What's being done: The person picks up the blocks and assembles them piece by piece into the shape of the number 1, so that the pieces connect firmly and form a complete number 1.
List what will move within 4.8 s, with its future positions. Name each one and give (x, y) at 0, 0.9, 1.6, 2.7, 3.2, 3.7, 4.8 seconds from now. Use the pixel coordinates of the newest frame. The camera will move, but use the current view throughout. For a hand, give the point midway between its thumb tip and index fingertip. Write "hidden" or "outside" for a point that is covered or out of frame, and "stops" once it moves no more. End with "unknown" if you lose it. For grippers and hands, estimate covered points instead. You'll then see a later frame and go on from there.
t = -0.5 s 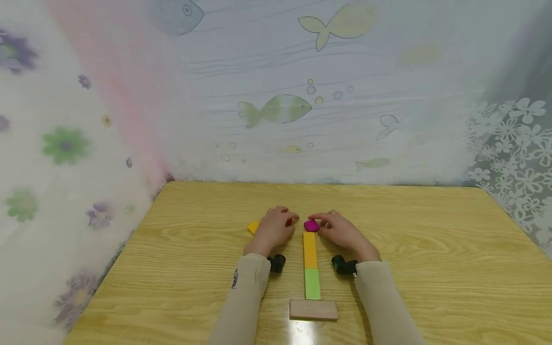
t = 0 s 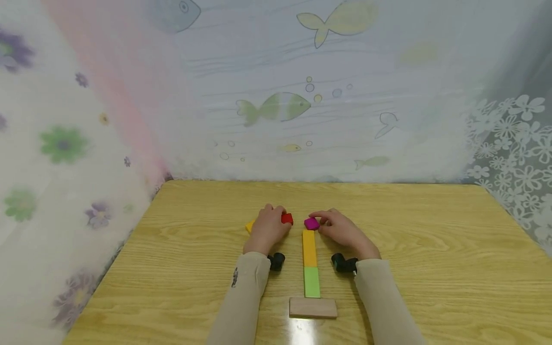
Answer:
red cube block: (286, 219) (296, 222) (300, 224) stops
left hand: (286, 218) (293, 221) (297, 222) (300, 223) (300, 222) (300, 222) (284, 214)

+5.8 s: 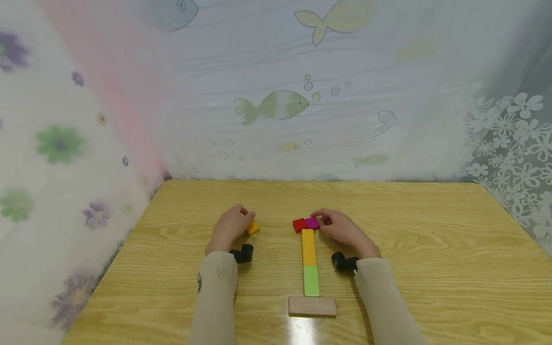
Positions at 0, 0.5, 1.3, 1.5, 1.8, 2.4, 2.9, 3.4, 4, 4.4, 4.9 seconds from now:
yellow cube block: (253, 227) (256, 227) (263, 223) (265, 223) (267, 223) (269, 224) (273, 223) (280, 226) (287, 227) stops
left hand: (250, 215) (254, 221) (262, 222) (263, 224) (265, 224) (267, 225) (272, 226) (279, 228) (285, 229) stops

